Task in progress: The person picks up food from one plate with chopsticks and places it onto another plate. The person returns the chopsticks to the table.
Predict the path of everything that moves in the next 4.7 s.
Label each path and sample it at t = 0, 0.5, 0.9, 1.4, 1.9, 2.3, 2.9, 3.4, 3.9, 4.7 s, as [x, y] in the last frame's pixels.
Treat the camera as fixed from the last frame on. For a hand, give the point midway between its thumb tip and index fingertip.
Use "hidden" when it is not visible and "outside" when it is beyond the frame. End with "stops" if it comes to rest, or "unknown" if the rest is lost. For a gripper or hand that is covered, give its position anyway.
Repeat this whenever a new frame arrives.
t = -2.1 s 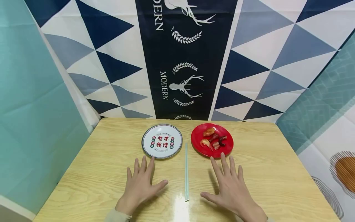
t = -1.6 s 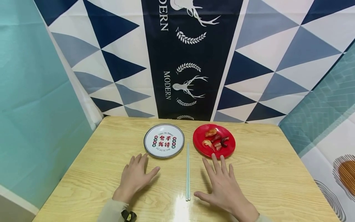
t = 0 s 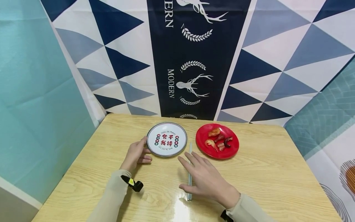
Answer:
left hand: [152, 140] [156, 144] stops
right hand: [184, 172] [180, 175] [181, 176] [192, 175] [202, 176] [203, 176] [199, 176] [198, 178] [194, 180] [192, 186]

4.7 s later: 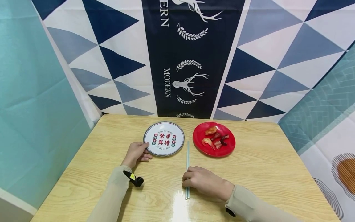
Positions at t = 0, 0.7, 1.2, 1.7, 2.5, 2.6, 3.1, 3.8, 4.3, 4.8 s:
pair of pale green chopsticks: [188, 170] [190, 169] [190, 169] [189, 169] [186, 168] [187, 166] [195, 163] [204, 164] stops
right hand: [190, 185] [191, 186] [191, 185] [192, 187] [190, 170] [193, 169] [201, 161] [208, 159] [209, 160] [206, 164]

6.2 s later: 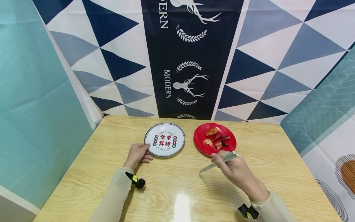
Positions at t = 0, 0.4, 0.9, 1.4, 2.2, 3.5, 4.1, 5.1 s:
pair of pale green chopsticks: [217, 163] [221, 164] [228, 160] [241, 158] [251, 154] [247, 155] [242, 152] [235, 148]
right hand: [218, 161] [221, 160] [230, 158] [245, 153] [258, 150] [251, 152] [243, 149] [237, 147]

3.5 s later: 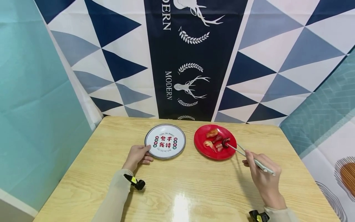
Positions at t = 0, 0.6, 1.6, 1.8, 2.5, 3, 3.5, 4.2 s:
pair of pale green chopsticks: [249, 157] [243, 154] [236, 150] [236, 150] [238, 150] [241, 151] [242, 151] [243, 153]
right hand: [253, 154] [244, 150] [238, 148] [239, 149] [241, 149] [244, 148] [246, 148] [248, 150]

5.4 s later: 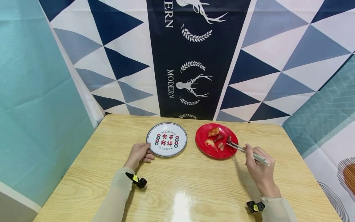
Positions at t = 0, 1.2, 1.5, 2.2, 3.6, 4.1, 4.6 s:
pair of pale green chopsticks: [247, 152] [248, 153] [248, 152] [245, 152] [238, 149] [236, 148] [233, 148]
dark red-brown curved piece of food: [229, 140] [229, 139] [229, 138] [226, 138] [218, 134] [216, 134] [213, 135]
right hand: [251, 148] [252, 148] [252, 148] [249, 148] [242, 148] [239, 145] [236, 146]

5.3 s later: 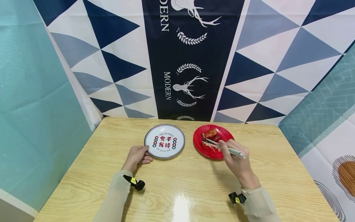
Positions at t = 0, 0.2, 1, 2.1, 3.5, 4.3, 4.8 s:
pair of pale green chopsticks: [224, 147] [222, 147] [218, 148] [209, 148] [204, 146] stops
dark red-brown curved piece of food: [204, 137] [202, 137] [199, 139] [190, 138] [185, 138] stops
right hand: [225, 147] [224, 148] [218, 146] [209, 147] [205, 148] stops

